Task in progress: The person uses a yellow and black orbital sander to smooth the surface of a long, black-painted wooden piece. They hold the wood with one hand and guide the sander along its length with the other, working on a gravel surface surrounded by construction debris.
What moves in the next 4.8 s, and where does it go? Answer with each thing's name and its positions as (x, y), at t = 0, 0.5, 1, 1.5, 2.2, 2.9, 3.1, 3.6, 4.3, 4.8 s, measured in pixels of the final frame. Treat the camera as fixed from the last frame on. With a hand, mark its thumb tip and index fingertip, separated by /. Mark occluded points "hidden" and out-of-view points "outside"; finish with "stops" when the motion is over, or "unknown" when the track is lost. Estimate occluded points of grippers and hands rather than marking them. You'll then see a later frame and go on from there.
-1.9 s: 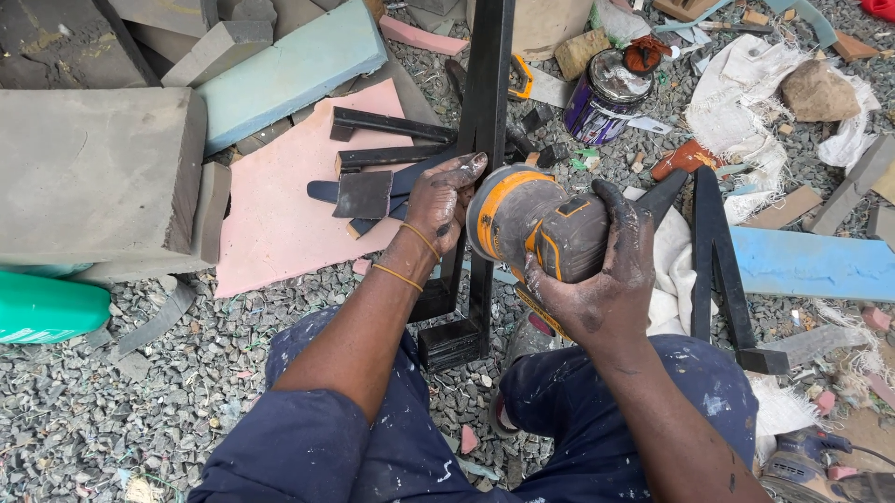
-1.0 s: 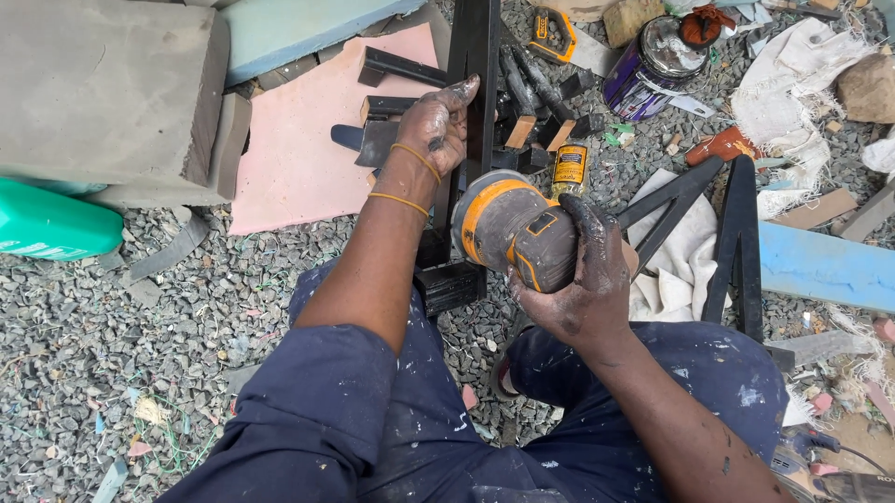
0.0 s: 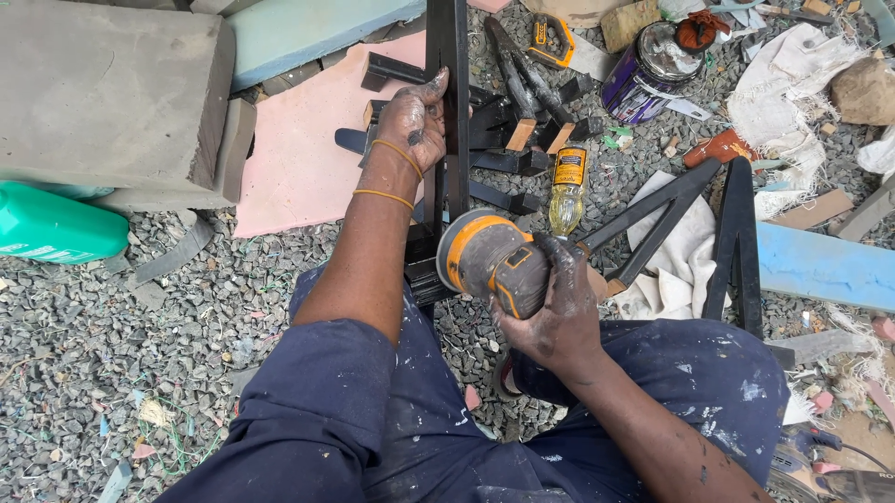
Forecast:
yellow and black orbital sander: (496, 263) (522, 217) (509, 228) (487, 262) (499, 239) (551, 194) (572, 178) (640, 161) (658, 144) (620, 165)
long black forked wooden piece: (449, 91) (480, 89) (477, 91) (442, 80) (495, 73) (535, 78) (561, 77) (586, 83) (553, 166) (519, 85)
left hand: (436, 79)/(440, 79) (469, 85)/(465, 89) (470, 86)/(463, 92) (429, 73)/(430, 73) (456, 64)/(502, 91) (435, 62)/(533, 101) (456, 71)/(531, 128) (520, 110)/(541, 173) (536, 141)/(538, 201) (462, 73)/(510, 113)
right hand: (499, 298)/(542, 239) (519, 248)/(579, 191) (511, 259)/(565, 198) (490, 291)/(536, 230) (498, 279)/(550, 220) (539, 237)/(624, 181) (559, 215)/(657, 164) (623, 191)/(741, 145) (641, 166)/(766, 115) (611, 182)/(711, 129)

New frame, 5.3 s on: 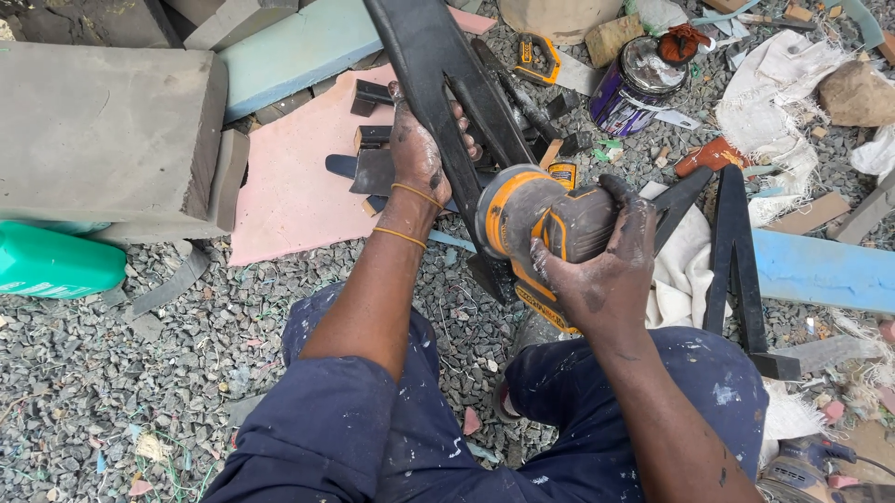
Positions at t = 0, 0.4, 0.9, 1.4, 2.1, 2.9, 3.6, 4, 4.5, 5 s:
yellow and black orbital sander: (545, 228) (534, 239) (526, 218) (538, 220) (514, 212) (539, 219) (522, 212) (531, 223) (563, 208) (584, 185)
long black forked wooden piece: (439, 67) (365, 49) (350, 76) (326, 77) (330, 88) (306, 92) (409, 69) (449, 76) (470, 90) (495, 104)
left hand: (397, 86)/(449, 102) (351, 82)/(383, 80) (360, 116)/(393, 108) (346, 118)/(372, 101) (346, 136)/(371, 118) (335, 125)/(351, 110) (408, 109)/(431, 112) (414, 100)/(455, 124) (423, 94)/(466, 134) (462, 120)/(483, 150)
right hand: (540, 247)/(606, 182) (526, 264)/(585, 204) (512, 248)/(578, 192) (528, 247)/(590, 194) (506, 245)/(565, 195) (528, 245)/(587, 200) (511, 238)/(578, 189) (522, 241)/(592, 181) (550, 221)/(632, 170) (572, 202)/(662, 159)

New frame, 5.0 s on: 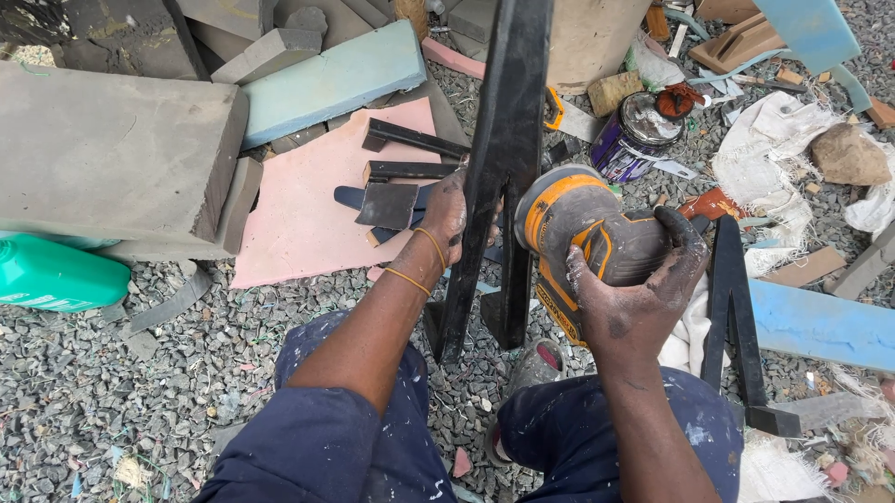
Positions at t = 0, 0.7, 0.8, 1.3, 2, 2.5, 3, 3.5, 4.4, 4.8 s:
yellow and black orbital sander: (587, 233) (554, 251) (556, 248) (555, 243) (553, 250) (554, 251) (552, 256) (545, 258) (528, 293) (530, 292)
left hand: (473, 167)/(492, 194) (446, 152)/(481, 176) (454, 155)/(483, 175) (468, 174)/(481, 197) (500, 142)/(488, 172) (511, 158)/(493, 180) (498, 145)/(489, 171) (483, 141)/(479, 168) (474, 132)/(484, 151) (459, 143)/(473, 137)
right hand: (576, 248)/(660, 213) (543, 276)/(602, 235) (544, 274)/(603, 233) (542, 272)/(594, 233) (540, 278)/(595, 233) (530, 281)/(573, 241) (530, 293)/(551, 245) (521, 296)/(534, 252) (535, 299)/(578, 246) (541, 284)/(589, 267)

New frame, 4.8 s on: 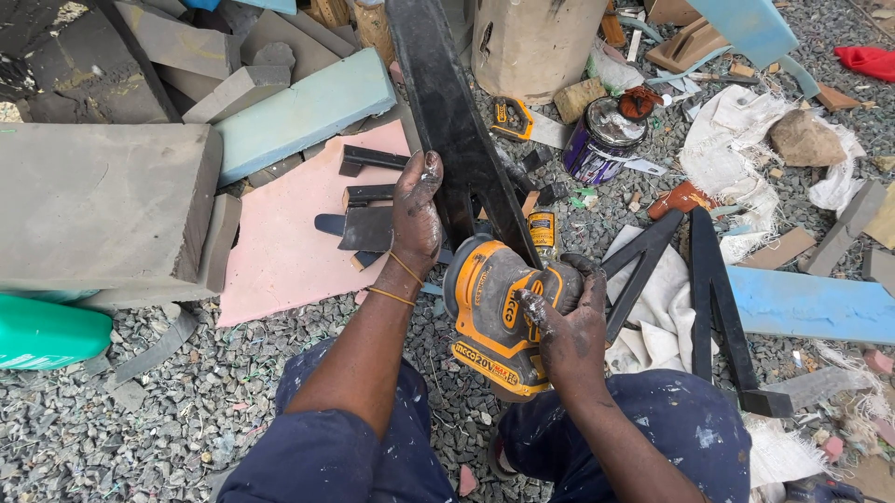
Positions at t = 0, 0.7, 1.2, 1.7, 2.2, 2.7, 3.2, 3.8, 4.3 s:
yellow and black orbital sander: (506, 299) (515, 283) (514, 290) (507, 290) (503, 304) (504, 283) (544, 243) (576, 223) (573, 218)
long black forked wooden piece: (463, 161) (497, 171) (459, 159) (457, 156) (443, 151) (446, 170) (482, 191) (498, 215) (509, 245)
left hand: (425, 161)/(439, 154) (474, 186)/(483, 183) (426, 167)/(439, 163) (422, 171)/(431, 167) (406, 154)/(418, 159) (421, 165)/(425, 178) (470, 195)/(471, 209) (497, 231)/(482, 214) (504, 257)/(497, 242)
right hand: (515, 291)/(562, 269) (542, 273)/(582, 256) (536, 277)/(575, 264) (533, 274)/(563, 264) (524, 282)/(553, 274) (498, 296)/(551, 261) (535, 265)/(601, 227) (570, 243)/(644, 206) (565, 239)/(638, 202)

